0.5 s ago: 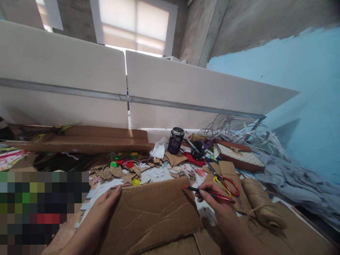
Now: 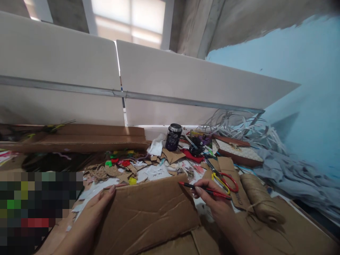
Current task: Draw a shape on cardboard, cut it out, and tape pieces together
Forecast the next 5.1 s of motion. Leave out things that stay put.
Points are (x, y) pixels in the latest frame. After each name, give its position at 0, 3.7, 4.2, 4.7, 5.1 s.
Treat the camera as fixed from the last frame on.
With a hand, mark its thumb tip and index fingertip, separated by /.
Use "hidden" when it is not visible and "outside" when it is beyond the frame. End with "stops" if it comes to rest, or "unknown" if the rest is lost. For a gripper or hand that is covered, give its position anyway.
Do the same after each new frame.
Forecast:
red pen: (205, 190) (208, 189) (196, 187) (196, 180) (191, 184)
right hand: (196, 186)/(195, 188) (205, 184)/(198, 183) (187, 185)/(188, 188) (185, 182)/(187, 183) (180, 184)/(182, 187)

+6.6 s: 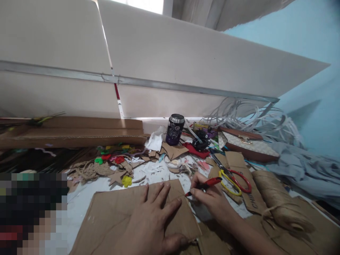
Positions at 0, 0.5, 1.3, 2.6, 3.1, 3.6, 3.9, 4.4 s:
left hand: (187, 246)/(182, 200) (187, 244)/(182, 198) (188, 247)/(183, 201) outside/(186, 206) (190, 247)/(185, 203) (186, 245)/(185, 202) stops

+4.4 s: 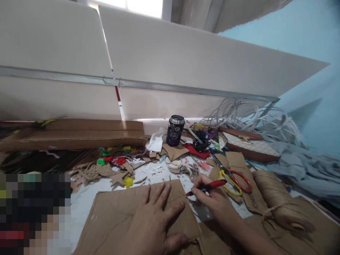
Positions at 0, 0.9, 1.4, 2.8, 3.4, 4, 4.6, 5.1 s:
rectangular cardboard piece: (138, 217) (138, 217) (138, 217) (138, 217) (148, 225) (148, 200) (149, 202) (148, 198)
red pen: (206, 188) (206, 187) (205, 188) (209, 188) (216, 186) (213, 179) (211, 182) (210, 181)
left hand: (187, 245)/(186, 203) (187, 245)/(186, 203) (186, 245)/(186, 202) (190, 250)/(186, 206) (104, 192)/(100, 193) (102, 185)/(99, 182) (95, 190)/(92, 187) (99, 187)/(96, 184)
right hand: (193, 189)/(196, 195) (193, 188)/(196, 194) (193, 190)/(196, 196) (195, 189)/(200, 196) (201, 179)/(200, 190) (200, 179)/(197, 180) (200, 182)/(195, 178) (196, 178)/(191, 173)

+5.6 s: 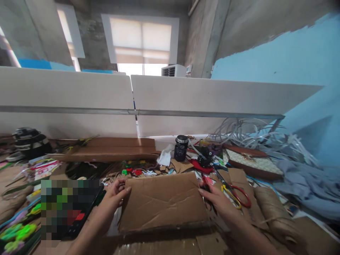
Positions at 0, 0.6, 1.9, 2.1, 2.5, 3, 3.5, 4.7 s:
rectangular cardboard piece: (163, 202) (162, 227) (160, 221) stops
red pen: (212, 192) (218, 195) (198, 198) (198, 198) (198, 198) (201, 199) (201, 200) (206, 201)
left hand: (132, 185)/(128, 182) outside/(197, 233) outside/(204, 231) outside/(204, 231) outside/(204, 232) outside/(204, 231) outside/(204, 231) outside/(204, 231)

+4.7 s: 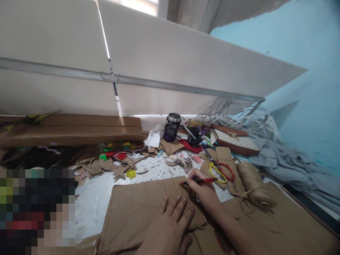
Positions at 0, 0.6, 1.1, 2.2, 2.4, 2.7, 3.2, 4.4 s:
red pen: (199, 182) (201, 182) (202, 184) (205, 185) (204, 185) (204, 184) (201, 185) (208, 191)
right hand: (187, 180)/(191, 184) (189, 181)/(193, 186) (192, 182)/(196, 187) (194, 183)/(198, 188) (193, 182)/(197, 188) (190, 179)/(187, 181) (188, 182)/(192, 186) (196, 188)/(200, 193)

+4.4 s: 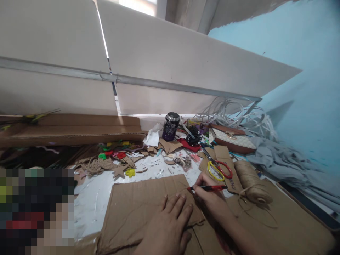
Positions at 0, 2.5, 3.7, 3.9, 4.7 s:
rectangular cardboard piece: (149, 210) (149, 210) (149, 210) (149, 210) (154, 198)
red pen: (206, 188) (217, 192) (223, 190) (224, 190) (219, 194)
left hand: (191, 234)/(193, 206) (194, 235)/(193, 207) (194, 239)/(193, 210) (193, 230)/(195, 210) (120, 185)/(115, 176)
right hand: (194, 186)/(198, 190) (201, 187)/(205, 194) (204, 187)/(210, 192) (208, 185)/(212, 189) (203, 188)/(201, 190)

